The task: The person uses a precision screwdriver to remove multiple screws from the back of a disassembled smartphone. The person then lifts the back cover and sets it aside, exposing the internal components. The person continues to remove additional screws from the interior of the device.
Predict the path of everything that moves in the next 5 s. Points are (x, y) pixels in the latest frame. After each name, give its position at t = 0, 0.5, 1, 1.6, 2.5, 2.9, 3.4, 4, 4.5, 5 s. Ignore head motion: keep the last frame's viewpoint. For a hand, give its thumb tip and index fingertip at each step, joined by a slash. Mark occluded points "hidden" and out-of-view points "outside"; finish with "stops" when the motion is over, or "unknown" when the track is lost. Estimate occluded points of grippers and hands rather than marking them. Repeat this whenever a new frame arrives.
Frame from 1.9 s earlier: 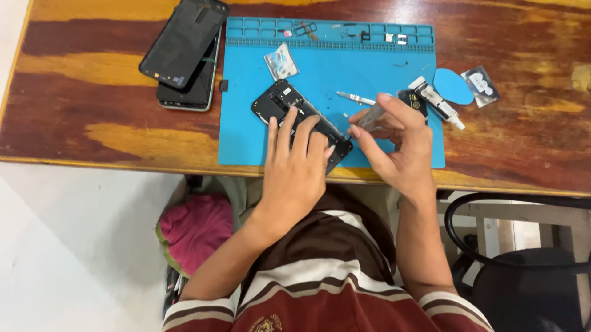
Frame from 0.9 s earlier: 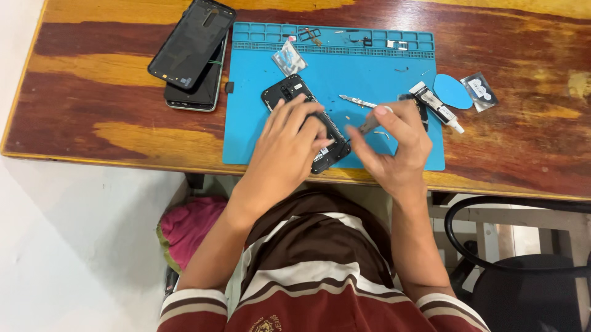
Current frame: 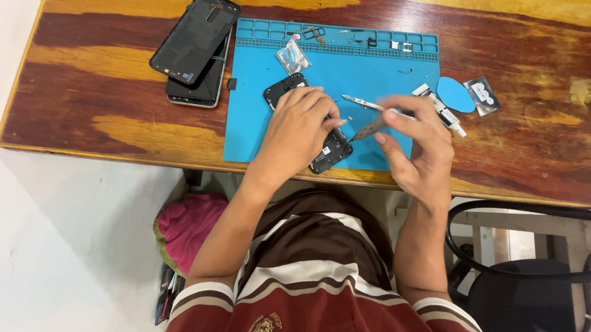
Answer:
silver precision screwdriver: (373, 126) (371, 126) (373, 126) (370, 125) (361, 128) (362, 132) (376, 128) (358, 137) (356, 137) (341, 86)
left hand: (341, 123)/(332, 116) (341, 123)/(332, 116) (341, 122)/(334, 115) (341, 122)/(332, 115) (331, 105)/(320, 103) (317, 105)/(311, 108) (297, 105)/(305, 121) (292, 102)/(304, 125) (291, 103)/(305, 125) (285, 80)/(290, 90)
right hand: (371, 134)/(386, 111) (365, 133)/(381, 114) (359, 137)/(388, 114) (360, 131)/(378, 108) (358, 133)/(365, 115) (354, 146)/(369, 125) (363, 133)/(389, 117) (349, 138)/(408, 131) (347, 142)/(406, 138) (329, 93)/(382, 70)

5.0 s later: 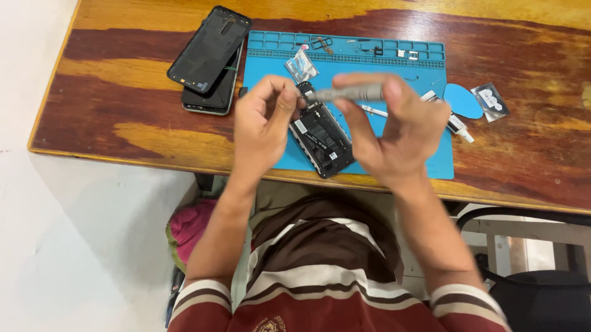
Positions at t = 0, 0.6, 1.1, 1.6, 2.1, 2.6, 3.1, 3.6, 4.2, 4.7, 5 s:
silver precision screwdriver: (347, 93) (301, 63) (300, 71) (298, 76) (295, 73) (296, 73) (344, 113) (343, 113) (346, 108) stops
left hand: (294, 88)/(299, 98) (284, 106)/(293, 93) (286, 112)/(293, 98) (286, 130)/(289, 114) (304, 136)/(298, 116) (306, 137)/(299, 117) (309, 138)/(301, 116) (310, 137)/(304, 116) (311, 136)/(305, 115) (312, 136)/(304, 115) (306, 131)/(291, 105)
right hand: (336, 100)/(386, 78) (296, 73)/(300, 35) (293, 85)/(294, 51) (295, 97)/(293, 69) (297, 92)/(293, 60) (291, 81)/(291, 55) (345, 126)/(327, 104) (345, 123)/(330, 100) (346, 118)/(330, 101) stops

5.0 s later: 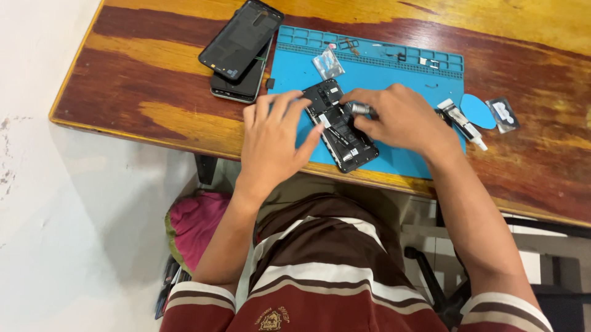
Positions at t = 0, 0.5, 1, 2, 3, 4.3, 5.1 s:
black smartphone with back cover removed: (339, 125) (339, 125) (335, 123) (318, 126) (325, 139) stops
silver precision screwdriver: (360, 108) (398, 108) (402, 129) (402, 129) (398, 149) (381, 186) (382, 185)
left hand: (320, 129)/(307, 102) (293, 110)/(293, 94) (294, 109)/(291, 93) (300, 112)/(310, 101) (317, 118)/(327, 118) (311, 118)/(322, 124) (312, 116)/(325, 121)
right hand: (359, 119)/(345, 100) (395, 115)/(397, 97) (323, 161)/(351, 114) (400, 146)/(404, 120) (376, 138)/(372, 120) (355, 162)/(357, 149) (356, 161)/(357, 147)

